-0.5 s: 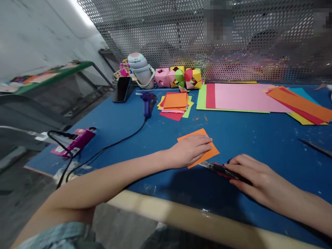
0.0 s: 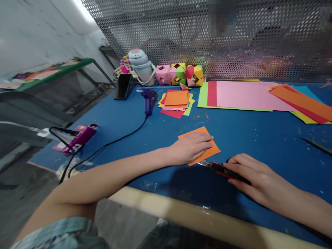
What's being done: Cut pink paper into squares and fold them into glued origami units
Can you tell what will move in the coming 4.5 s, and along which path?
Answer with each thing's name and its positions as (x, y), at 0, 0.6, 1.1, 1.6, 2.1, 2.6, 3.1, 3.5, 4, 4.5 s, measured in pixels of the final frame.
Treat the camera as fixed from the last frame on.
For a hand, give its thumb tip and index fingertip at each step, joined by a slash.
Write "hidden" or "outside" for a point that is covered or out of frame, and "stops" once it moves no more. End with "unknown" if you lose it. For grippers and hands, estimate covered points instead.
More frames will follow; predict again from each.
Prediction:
orange paper square: (202, 146) (201, 146) (202, 146) (201, 145) (202, 146) (202, 147) (196, 151) (195, 153) (198, 145) (180, 95)
red and black utility knife: (225, 171) (222, 170) (222, 172) (219, 173) (229, 172) (244, 164) stops
left hand: (207, 149)/(212, 147) (206, 150)/(212, 146) (208, 150)/(212, 146) (207, 150)/(212, 146) (207, 148)/(212, 144) (198, 152)/(204, 133) (197, 152)/(202, 130) (197, 152)/(205, 135) (196, 137)/(205, 115) (203, 156)/(213, 147)
right hand: (231, 178)/(221, 172) (229, 179)/(218, 173) (228, 180)/(217, 173) (228, 181)/(217, 176) (240, 179)/(225, 171) (249, 149)/(239, 142) (211, 118)/(209, 123) (207, 122)/(206, 125) (204, 133)/(209, 137) (186, 95)/(188, 94)

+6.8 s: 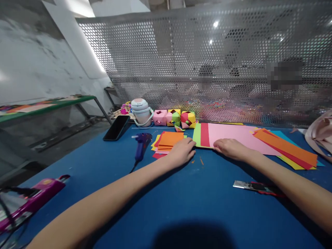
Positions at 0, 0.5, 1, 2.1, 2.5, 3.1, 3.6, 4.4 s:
left hand: (195, 151)/(196, 148) (195, 140)/(196, 143) (195, 139)/(197, 141) (196, 145)/(199, 132) (195, 144)/(199, 132) (196, 144)/(198, 136) (198, 153)/(207, 149) (197, 145)/(199, 148)

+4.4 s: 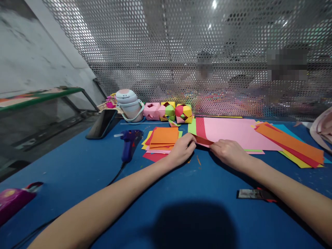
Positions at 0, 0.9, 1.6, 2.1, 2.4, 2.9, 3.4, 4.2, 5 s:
pink paper sheet: (250, 152) (250, 152) (250, 152) (250, 152) (250, 152) (250, 152) (250, 152) (250, 152) (227, 149)
left hand: (194, 142)/(196, 146) (194, 138)/(196, 142) (194, 138)/(197, 141) (194, 148)/(200, 136) (192, 149)/(200, 136) (192, 150)/(200, 136) (194, 143)/(190, 136) (193, 135)/(192, 137) (195, 138)/(194, 136)

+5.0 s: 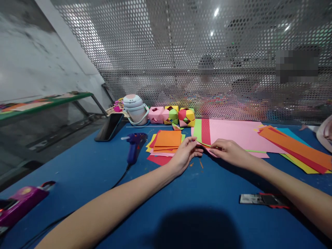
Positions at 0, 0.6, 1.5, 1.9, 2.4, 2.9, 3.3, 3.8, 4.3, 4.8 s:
left hand: (197, 141)/(196, 139) (200, 144)/(198, 140) (204, 143)/(200, 144) (202, 143)/(200, 140) (200, 144)/(201, 137) (201, 144)/(200, 138) (201, 145)/(199, 137) (200, 144)/(199, 138) (198, 150)/(198, 138) (198, 154)/(199, 143)
right hand: (211, 150)/(211, 154) (201, 144)/(203, 149) (202, 148)/(202, 148) (202, 149)/(202, 148) (203, 147)/(204, 147) (203, 148)/(204, 148) (203, 148)/(205, 148) (202, 147)/(205, 148) (202, 147)/(204, 149) (211, 148)/(208, 149)

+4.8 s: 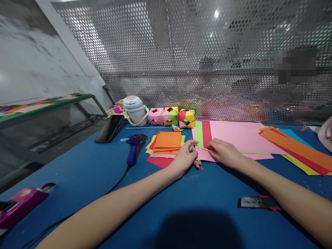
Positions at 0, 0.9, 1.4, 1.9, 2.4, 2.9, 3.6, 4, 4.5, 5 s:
pink paper sheet: (231, 156) (213, 145) (201, 112) (212, 147) (222, 119) (234, 139) (234, 142) (233, 142) (233, 142) (236, 141)
pink paper sheet: (239, 136) (239, 136) hidden hidden hidden hidden hidden hidden hidden (225, 149)
left hand: (198, 156)/(199, 144) (175, 136)/(184, 127) (152, 103)/(146, 92) (184, 136)/(184, 123) (202, 158)/(204, 155) (203, 151)/(202, 150) (207, 155)/(207, 149) (195, 148)/(200, 141) (196, 152)/(203, 141) (199, 142)/(202, 143)
right hand: (211, 150)/(208, 151) (214, 136)/(210, 147) (234, 119)/(233, 123) (228, 124)/(226, 124) (234, 144)/(223, 140) (233, 156)/(225, 155) (234, 155)/(229, 151) (230, 147)/(228, 149) (234, 149)/(229, 149) (224, 149)/(222, 141)

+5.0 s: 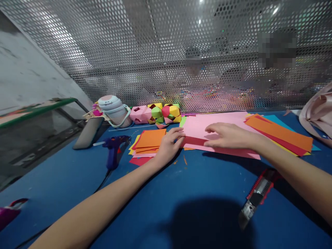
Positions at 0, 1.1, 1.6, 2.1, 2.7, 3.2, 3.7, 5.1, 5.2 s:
red and black utility knife: (260, 193) (256, 206) (236, 148) (239, 138) (238, 142) (225, 140) (231, 140) stops
pink paper sheet: (207, 141) (183, 203) (189, 211) (185, 208) (192, 208) (202, 204) (209, 204) (212, 204) (212, 206)
left hand: (184, 137)/(187, 138) (148, 172)/(155, 162) (148, 179)/(157, 170) (147, 181)/(157, 173) (149, 181)/(159, 173) (157, 185)/(166, 166) (160, 181)/(161, 152) (140, 189)/(142, 193) (139, 189)/(142, 193)
right hand: (209, 141)/(207, 134) (273, 200)/(258, 199) (226, 152)/(226, 146) (229, 140)/(228, 138) (223, 143)/(223, 139) (213, 141)/(211, 134) (179, 154)/(178, 156) (212, 205)/(198, 210) (210, 207)/(198, 210)

